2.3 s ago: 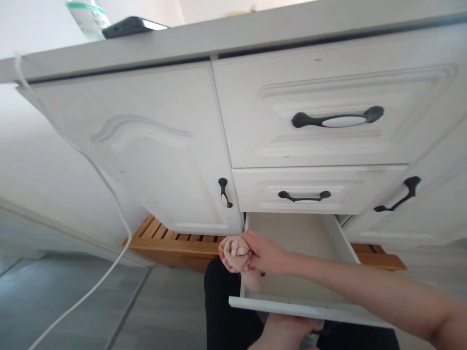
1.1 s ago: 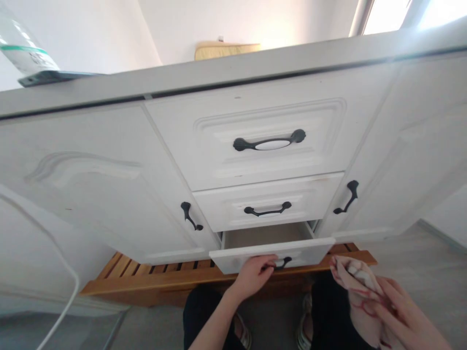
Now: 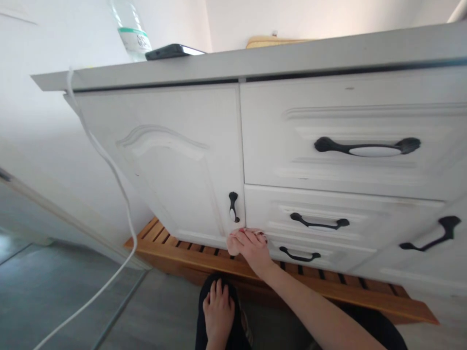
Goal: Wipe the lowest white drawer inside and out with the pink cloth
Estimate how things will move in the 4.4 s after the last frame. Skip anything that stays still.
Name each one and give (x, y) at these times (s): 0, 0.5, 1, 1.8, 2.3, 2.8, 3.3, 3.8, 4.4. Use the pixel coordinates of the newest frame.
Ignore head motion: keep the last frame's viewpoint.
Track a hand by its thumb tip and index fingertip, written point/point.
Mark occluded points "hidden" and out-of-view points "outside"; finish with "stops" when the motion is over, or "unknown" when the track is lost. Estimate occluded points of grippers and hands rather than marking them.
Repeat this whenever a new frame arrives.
pink cloth: (238, 241) (340, 266) (328, 268) (312, 273) (356, 313) (309, 303) (307, 309) (308, 305) (301, 311)
left hand: (226, 299)/(228, 287) (228, 300)/(229, 289) (229, 301)/(230, 289) (228, 300)/(228, 289) (237, 310)/(238, 292) (316, 318)/(302, 286) (302, 314)/(300, 296) (312, 315)/(305, 292) (289, 290)/(304, 295)
right hand: (239, 244)/(234, 238) (357, 277)/(338, 261) unknown

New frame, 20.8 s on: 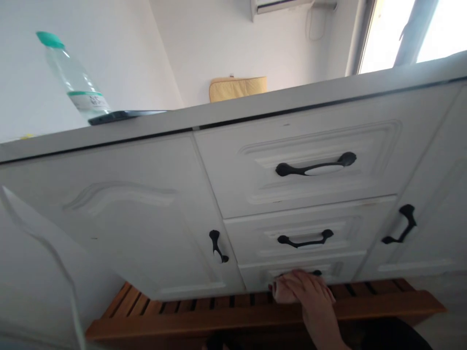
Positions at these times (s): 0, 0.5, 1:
right hand: (298, 288)/(281, 277) (305, 289)/(294, 284) unknown

